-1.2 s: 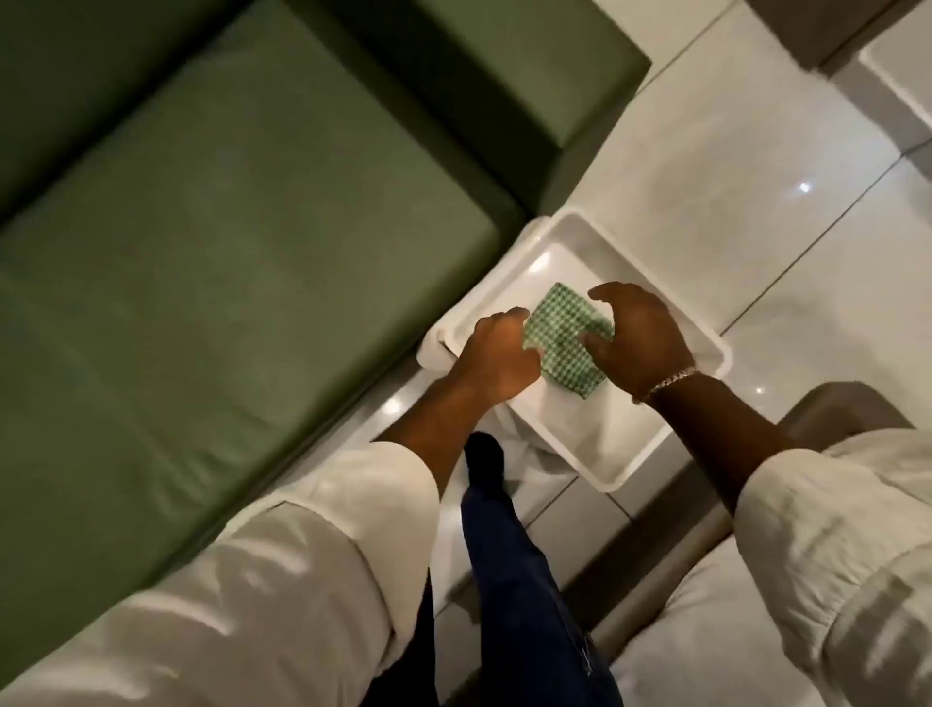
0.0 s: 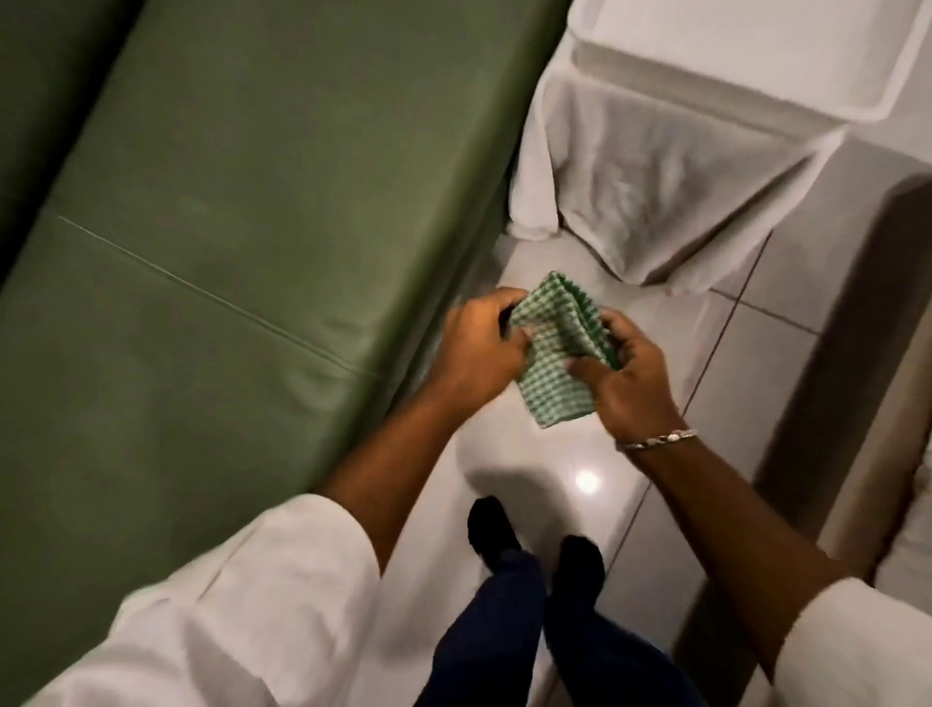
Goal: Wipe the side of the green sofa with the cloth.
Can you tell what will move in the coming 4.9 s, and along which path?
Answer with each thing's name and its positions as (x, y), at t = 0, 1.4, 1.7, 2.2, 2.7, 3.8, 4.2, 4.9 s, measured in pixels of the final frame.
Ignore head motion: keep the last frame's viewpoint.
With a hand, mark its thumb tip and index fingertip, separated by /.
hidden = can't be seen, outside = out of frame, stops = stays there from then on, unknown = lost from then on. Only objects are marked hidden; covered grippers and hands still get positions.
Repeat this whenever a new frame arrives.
green checkered cloth: (561, 348) (429, 395) (421, 402) (421, 406) (430, 399) (472, 294) (461, 317) (386, 497)
left hand: (526, 332)/(536, 306) (400, 411)/(420, 360) (399, 417)/(418, 362) (399, 415)/(412, 360) (418, 400)/(433, 347) (446, 338)/(465, 280) (440, 352)/(459, 297) (393, 454)/(411, 398)
right hand: (570, 366)/(574, 317) (398, 405)/(426, 375) (385, 421)/(415, 388) (391, 412)/(422, 387) (398, 405)/(430, 381) (452, 293)/(473, 267) (438, 317)/(461, 292) (347, 509)/(380, 476)

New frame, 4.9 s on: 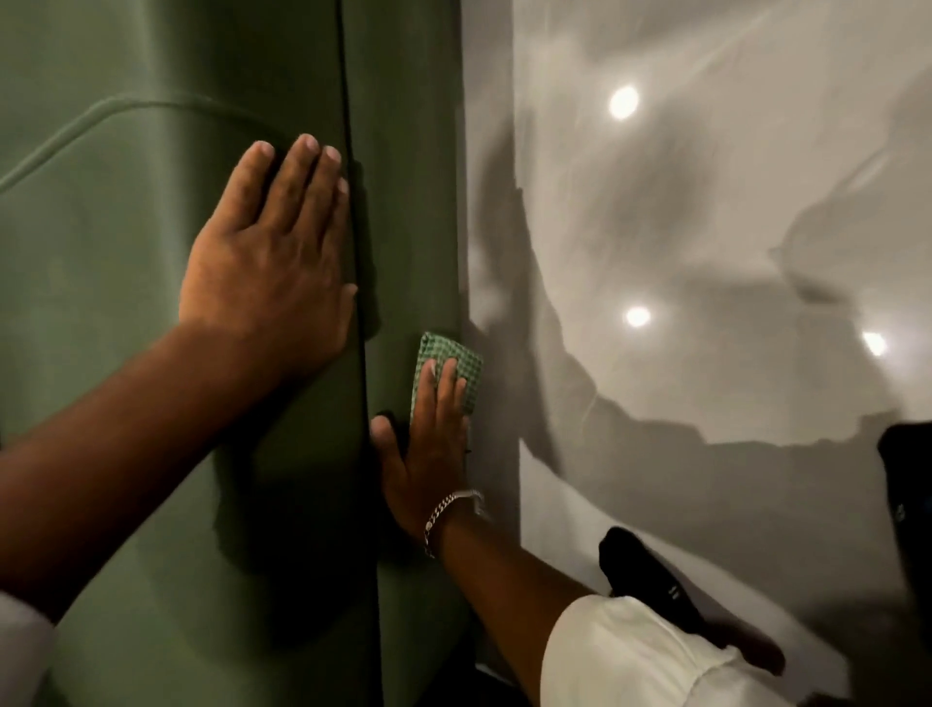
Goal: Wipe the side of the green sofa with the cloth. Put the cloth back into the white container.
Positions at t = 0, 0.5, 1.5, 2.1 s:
green checkered cloth: (447, 382) (455, 412) hidden hidden
left hand: (369, 276)/(346, 158) (366, 322)/(349, 208) unknown
right hand: (376, 412)/(431, 358) (395, 435)/(450, 390) unknown

